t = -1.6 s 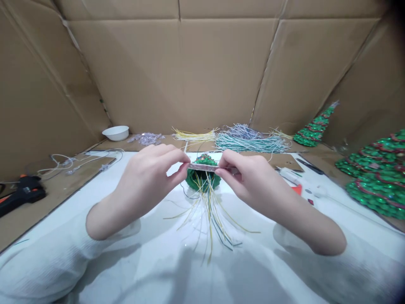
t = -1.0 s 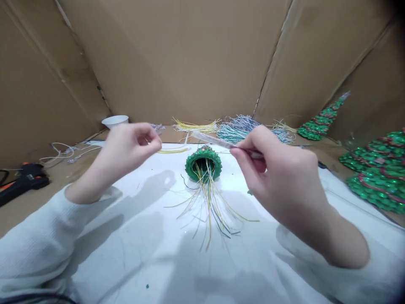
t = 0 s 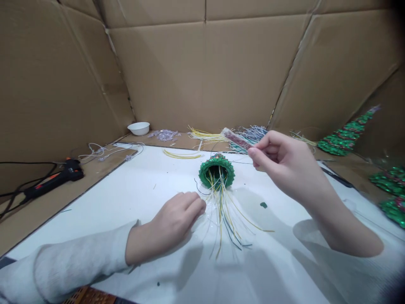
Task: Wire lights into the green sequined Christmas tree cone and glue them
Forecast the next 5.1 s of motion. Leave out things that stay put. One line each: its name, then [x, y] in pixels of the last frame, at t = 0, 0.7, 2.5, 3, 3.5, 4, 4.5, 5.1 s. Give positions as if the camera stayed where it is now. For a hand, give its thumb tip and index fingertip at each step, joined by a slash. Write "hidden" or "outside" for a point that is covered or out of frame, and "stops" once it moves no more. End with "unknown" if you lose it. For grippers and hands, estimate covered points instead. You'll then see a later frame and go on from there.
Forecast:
green sequined Christmas tree cone with wires: [216, 171] [216, 171] [216, 171] [216, 171] [216, 171] [218, 169] [222, 173] [231, 169]
thin pink tool in clear sleeve: [239, 141] [249, 129] hidden hidden [382, 116] [253, 179] hidden hidden
left hand: [195, 206]/[198, 214] [170, 160]/[165, 172] unknown
right hand: [248, 150]/[258, 158] [255, 142]/[265, 150] unknown

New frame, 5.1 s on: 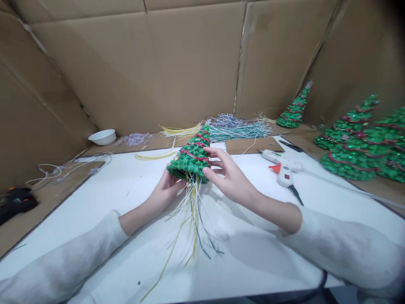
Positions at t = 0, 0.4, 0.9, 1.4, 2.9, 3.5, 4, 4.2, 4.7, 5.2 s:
green sequined Christmas tree cone with wires: [193, 159] [196, 164] [195, 168] [195, 172] [194, 155] [188, 153] [176, 147] [179, 150] [195, 158] [215, 160]
left hand: [188, 179]/[185, 164] [181, 186]/[186, 175] [183, 183]/[186, 182] [176, 182]/[176, 183] [179, 151]/[198, 153] [181, 160]/[195, 153] [188, 173]/[172, 149] [191, 176]/[174, 151] [200, 184]/[178, 152] [186, 177]/[177, 157]
right hand: [204, 170]/[203, 152] [207, 167]/[206, 155] [207, 167]/[205, 158] [207, 166]/[204, 161] [212, 157]/[207, 146] [214, 150]/[211, 144] [221, 155]/[227, 169] [219, 156]/[222, 167] [204, 162]/[201, 148] [234, 139]/[223, 147]

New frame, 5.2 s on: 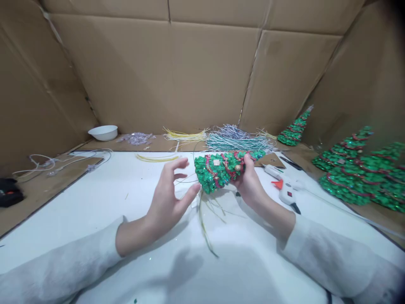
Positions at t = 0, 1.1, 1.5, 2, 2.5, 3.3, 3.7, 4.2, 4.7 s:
green sequined Christmas tree cone with wires: [221, 170] [224, 173] [220, 173] [218, 175] [212, 170] [207, 179] [191, 181] [187, 190] [181, 186]
left hand: [197, 186]/[190, 165] [205, 185]/[209, 193] [195, 170]/[209, 177] [213, 200]/[219, 182] [201, 180]/[211, 175] [199, 192]/[206, 185] [180, 195]/[188, 187] [180, 197]/[189, 196] [179, 201]/[188, 196]
right hand: [244, 152]/[231, 158] [253, 152]/[235, 159] [245, 150]/[234, 158] [242, 150]/[227, 159] [241, 148]/[227, 162] [228, 160]/[220, 169] [253, 135]/[252, 143] [184, 149]/[183, 148] unknown

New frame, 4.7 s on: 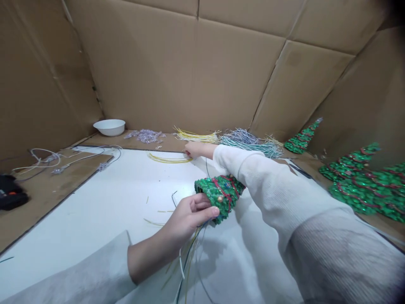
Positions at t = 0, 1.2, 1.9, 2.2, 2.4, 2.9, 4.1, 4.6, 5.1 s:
green sequined Christmas tree cone with wires: [220, 194] [230, 196] [232, 194] [233, 192] [231, 192] [233, 193] [227, 192] stops
yellow and white light wire: hidden hidden [280, 127] [255, 138] [256, 142] [256, 164] [239, 187] [243, 191] [241, 195]
left hand: [224, 211]/[225, 204] [233, 226]/[228, 206] [234, 214]/[230, 209] [234, 210]/[223, 216] [232, 209]/[224, 209] [232, 208]/[227, 203] [234, 211]/[230, 194] [235, 211]/[229, 197] [241, 213]/[233, 196]

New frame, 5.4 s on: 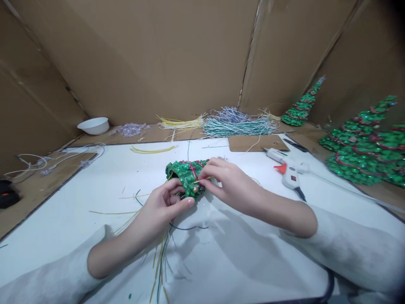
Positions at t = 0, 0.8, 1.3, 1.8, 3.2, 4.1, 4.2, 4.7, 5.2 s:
yellow and white light wire: [200, 181] [206, 187] [206, 186] [208, 191] [210, 188] [206, 190] [207, 190] [203, 190] [203, 191]
left hand: [197, 197]/[197, 181] [198, 206]/[193, 197] [200, 206]/[195, 199] [200, 208]/[191, 203] [201, 211]/[184, 211] [200, 208]/[192, 207] stops
right hand: [204, 180]/[201, 185] [214, 183]/[208, 180] [214, 182]/[209, 180] [214, 188]/[210, 186] [228, 184]/[232, 189] [217, 189]/[216, 192] [221, 194]/[222, 192] [213, 190]/[214, 194] [215, 189]/[217, 195]

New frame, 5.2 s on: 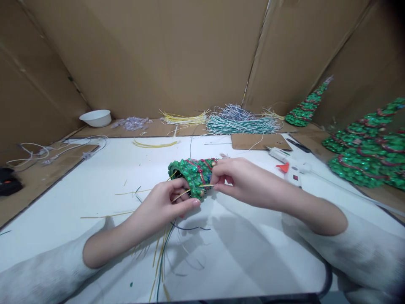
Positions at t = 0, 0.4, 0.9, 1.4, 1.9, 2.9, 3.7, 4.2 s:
yellow and white light wire: [205, 186] [205, 186] [187, 192] [183, 194] [181, 199] [177, 208] [177, 210] [177, 211]
left hand: [202, 202]/[195, 202] [202, 201]/[194, 203] [202, 201]/[194, 201] [198, 194]/[192, 203] [190, 186]/[187, 196] [190, 186]/[192, 193] [193, 186]/[194, 193] [194, 187]/[191, 194]
right hand: [217, 184]/[219, 190] [215, 189]/[222, 191] [213, 185]/[215, 189] [215, 182]/[212, 188] [207, 182]/[206, 190] [203, 183]/[202, 190] stops

